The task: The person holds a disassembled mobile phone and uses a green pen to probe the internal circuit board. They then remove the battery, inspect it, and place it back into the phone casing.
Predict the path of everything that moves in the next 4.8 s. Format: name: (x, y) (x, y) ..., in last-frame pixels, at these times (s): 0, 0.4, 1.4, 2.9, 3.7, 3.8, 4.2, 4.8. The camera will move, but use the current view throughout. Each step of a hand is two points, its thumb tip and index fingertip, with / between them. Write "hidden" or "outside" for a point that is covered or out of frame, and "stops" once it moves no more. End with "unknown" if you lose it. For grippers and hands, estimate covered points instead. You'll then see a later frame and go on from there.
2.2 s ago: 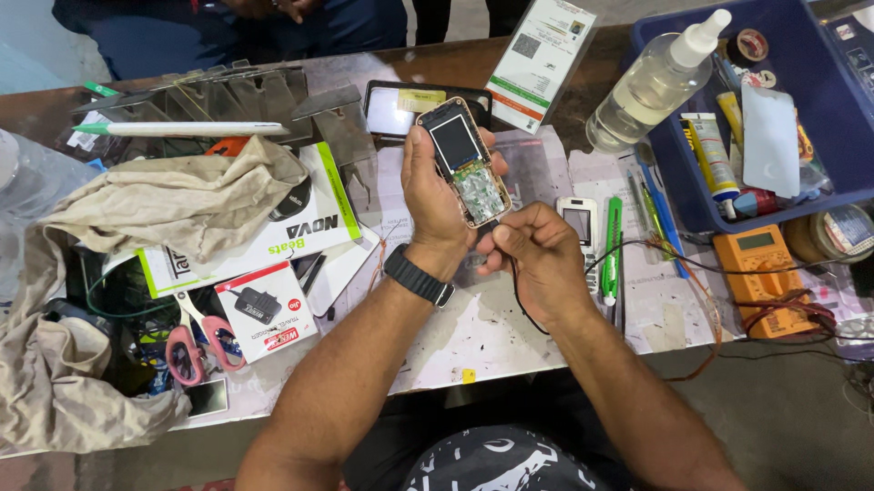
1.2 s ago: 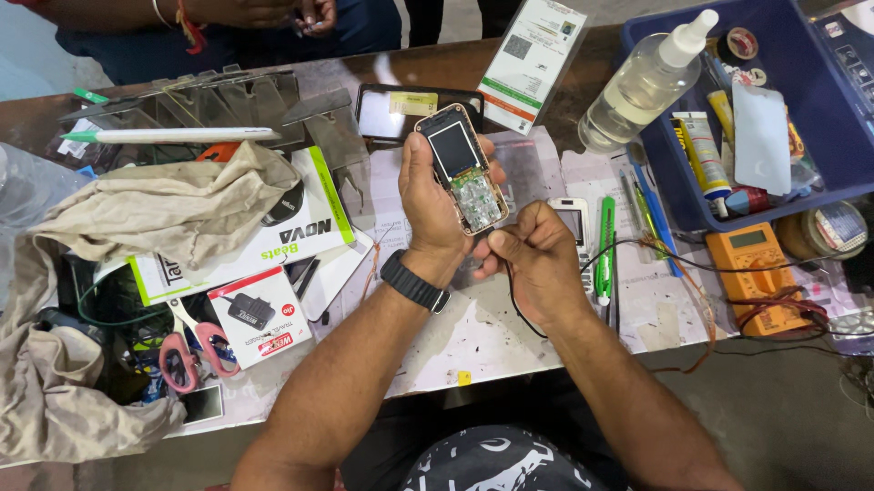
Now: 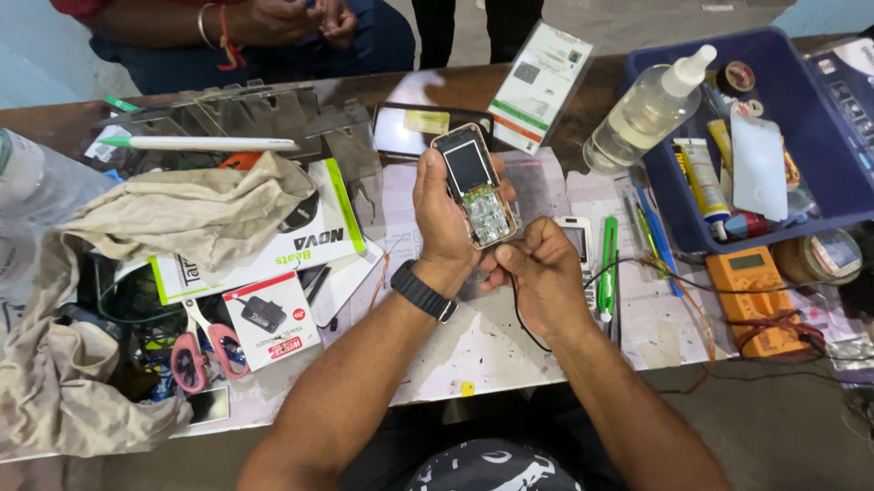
right hand: (503, 244)/(520, 247) (503, 247)/(520, 250) (499, 252)/(520, 255) (500, 254)/(520, 228) stops

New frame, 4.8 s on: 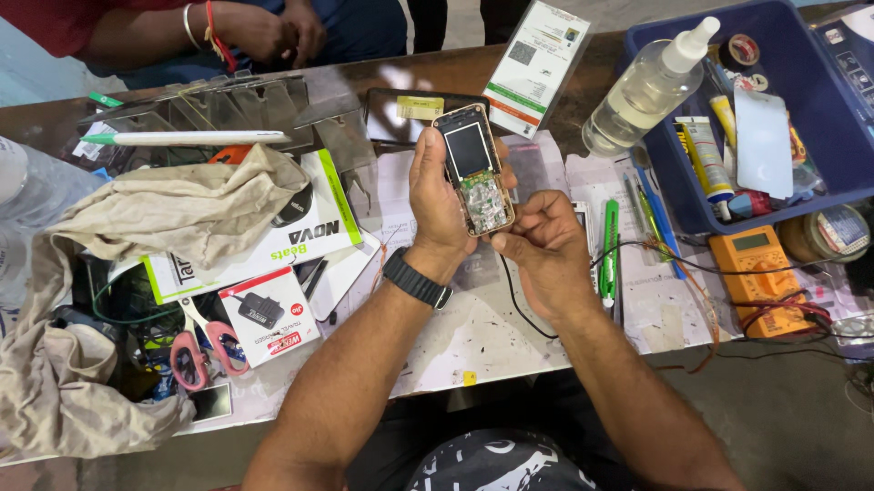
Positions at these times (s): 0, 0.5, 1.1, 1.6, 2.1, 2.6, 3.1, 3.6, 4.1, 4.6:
right hand: (498, 238)/(523, 210) (497, 239)/(522, 211) (498, 237)/(526, 214) (499, 238)/(527, 218) (502, 234)/(525, 215) (507, 223)/(519, 216) stops

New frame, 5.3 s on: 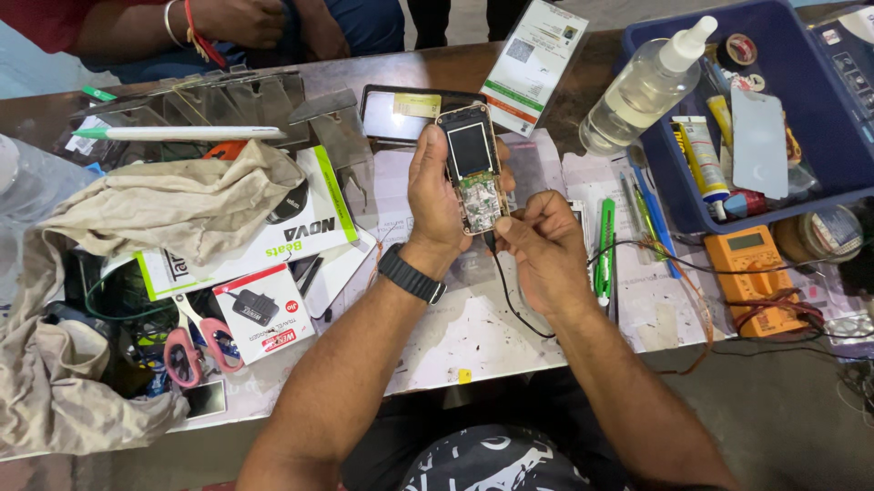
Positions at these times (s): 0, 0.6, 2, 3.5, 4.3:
black charging cable: (523, 321) (523, 321) (522, 319) (523, 315) (507, 246)
left hand: (425, 127)/(474, 123) (426, 128)/(471, 128) (426, 128)/(474, 127) (411, 142)/(469, 136) (406, 134)/(457, 125)
right hand: (505, 222)/(527, 217) (505, 221)/(526, 219) (493, 234)/(500, 204) (483, 232)/(497, 208) (488, 231)/(497, 224)

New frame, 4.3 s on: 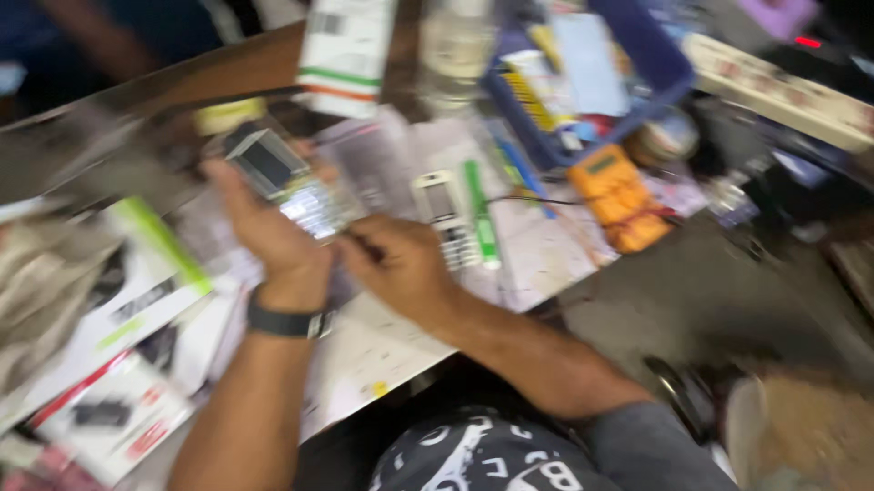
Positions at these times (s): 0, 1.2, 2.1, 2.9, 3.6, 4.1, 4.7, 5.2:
disassembled keypad phone: (284, 184) (285, 184) (303, 185) (333, 195) (335, 195) (292, 182) (309, 189) (336, 195)
black charging cable: (371, 251) (449, 266) (405, 316) (409, 322) (409, 322) (407, 315) (408, 324) (408, 324)
left hand: (200, 163)/(266, 132) (202, 163)/(257, 130) (221, 157)/(282, 125) (255, 165)/(318, 143) (260, 161)/(321, 136) (211, 155)/(295, 135) (230, 157)/(308, 136) (262, 162)/(319, 145)
right hand: (343, 243)/(350, 233) (338, 251)/(347, 240) (364, 243)/(375, 224) (382, 226)/(375, 218) (383, 226)/(370, 215) (334, 280)/(329, 243) (351, 248)/(334, 225) (374, 221)/(361, 212)

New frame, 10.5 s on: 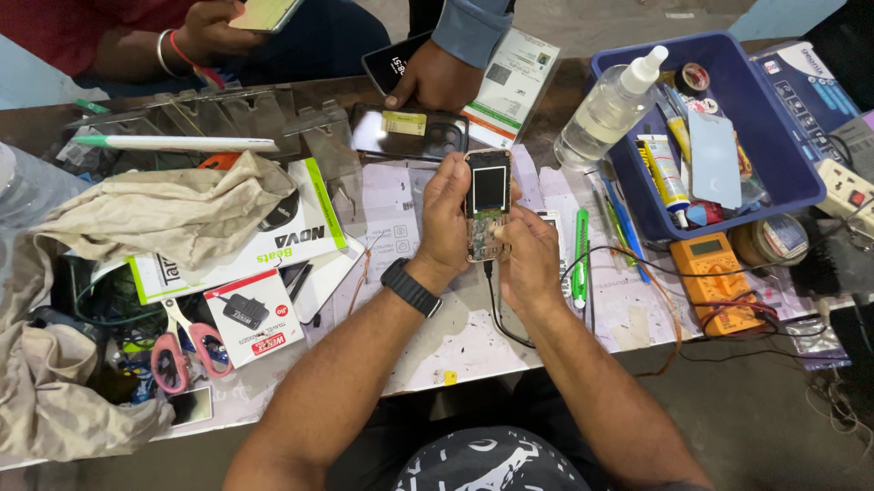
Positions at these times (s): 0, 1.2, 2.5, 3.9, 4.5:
disassembled keypad phone: (489, 205) (489, 202) hidden hidden (450, 177)
left hand: (457, 160)/(491, 167) (453, 158)/(493, 160) (437, 139)/(490, 131) (436, 145)/(496, 134) (421, 131)/(482, 138)
right hand: (501, 227)/(487, 208) (503, 227)/(488, 205) (419, 194)/(460, 101) (417, 213)/(455, 111) (429, 269)/(450, 195)

